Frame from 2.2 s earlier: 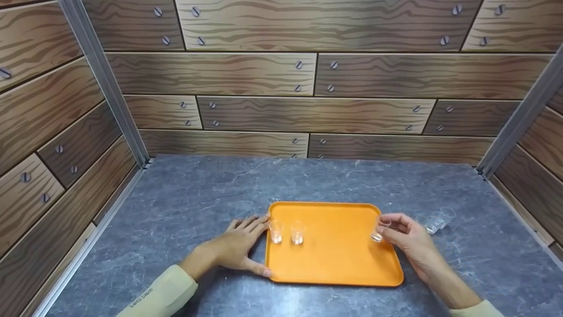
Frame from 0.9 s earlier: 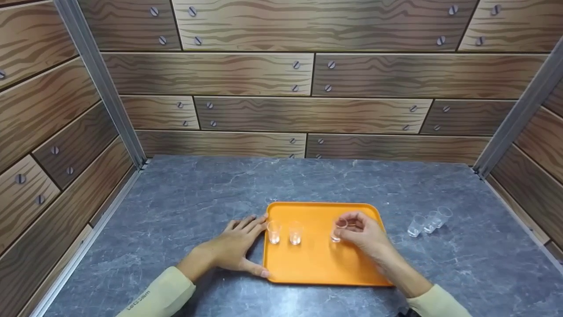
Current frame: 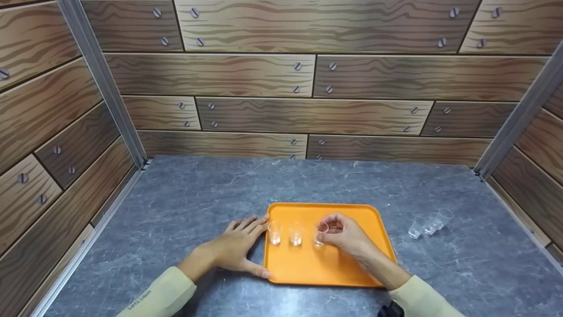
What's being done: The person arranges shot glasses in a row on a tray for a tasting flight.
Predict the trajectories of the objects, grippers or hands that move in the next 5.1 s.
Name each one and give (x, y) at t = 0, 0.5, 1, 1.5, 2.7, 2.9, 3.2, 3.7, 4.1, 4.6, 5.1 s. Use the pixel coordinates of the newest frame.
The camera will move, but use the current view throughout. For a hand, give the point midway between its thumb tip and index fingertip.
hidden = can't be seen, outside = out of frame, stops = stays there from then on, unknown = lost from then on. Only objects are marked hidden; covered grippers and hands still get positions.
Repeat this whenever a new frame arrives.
right hand: (326, 233) (324, 235) (323, 234) (322, 233) (339, 228) (342, 227) (353, 222) (378, 213) (398, 212) (421, 211) (441, 210)

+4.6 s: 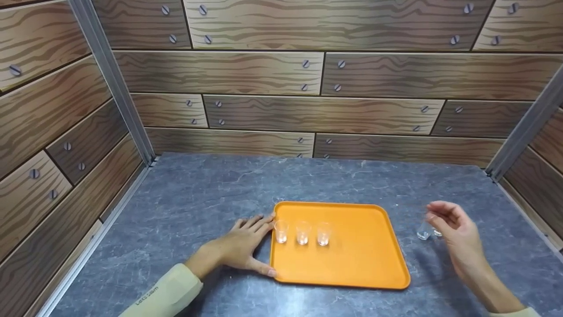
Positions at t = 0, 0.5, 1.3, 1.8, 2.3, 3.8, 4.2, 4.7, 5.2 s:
clear shot glass: (453, 221) (453, 221) (453, 221) (453, 221) (454, 221) (456, 223) (463, 224) (468, 218) (464, 215)
right hand: (431, 213) (451, 212) (460, 213) (456, 216) (458, 216) (458, 219) (464, 220) (471, 212) (467, 209)

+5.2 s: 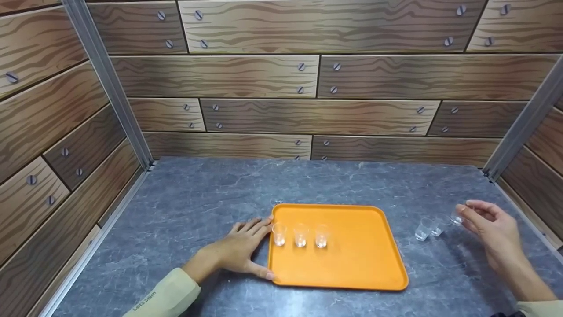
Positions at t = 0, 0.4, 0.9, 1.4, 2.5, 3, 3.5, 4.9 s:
clear shot glass: (460, 215) (448, 216) (426, 216) (396, 221) (356, 234) (345, 236) stops
right hand: (464, 209) (453, 209) (428, 209) (399, 216) (360, 228) (351, 232) (348, 234) (362, 226)

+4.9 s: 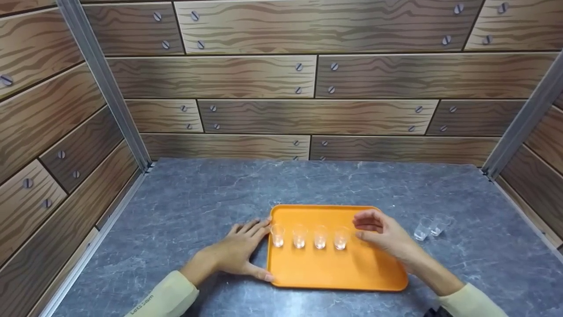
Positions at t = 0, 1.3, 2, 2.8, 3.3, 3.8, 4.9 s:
right hand: (360, 226) (414, 211) (445, 212) (446, 215) (441, 218) (440, 222) (447, 222)

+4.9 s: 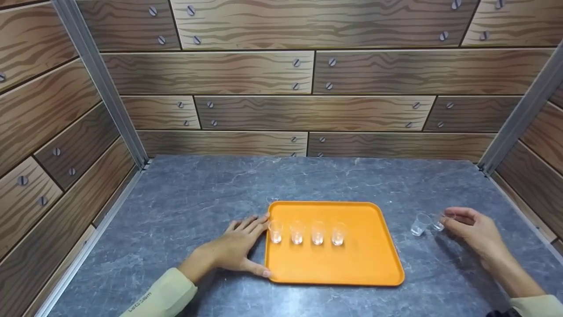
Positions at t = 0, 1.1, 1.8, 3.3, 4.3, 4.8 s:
clear shot glass: (442, 222) (435, 216) (427, 218) (370, 236) (364, 236) (363, 236)
right hand: (443, 217) (437, 210) (430, 212) (373, 231) (367, 233) (366, 233)

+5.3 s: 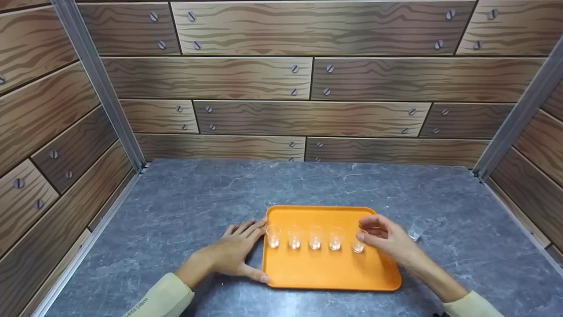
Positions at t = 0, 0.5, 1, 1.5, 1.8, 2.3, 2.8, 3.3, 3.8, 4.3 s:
right hand: (364, 230) (371, 221) (387, 213) (406, 212) (415, 212) (417, 217) (419, 224) stops

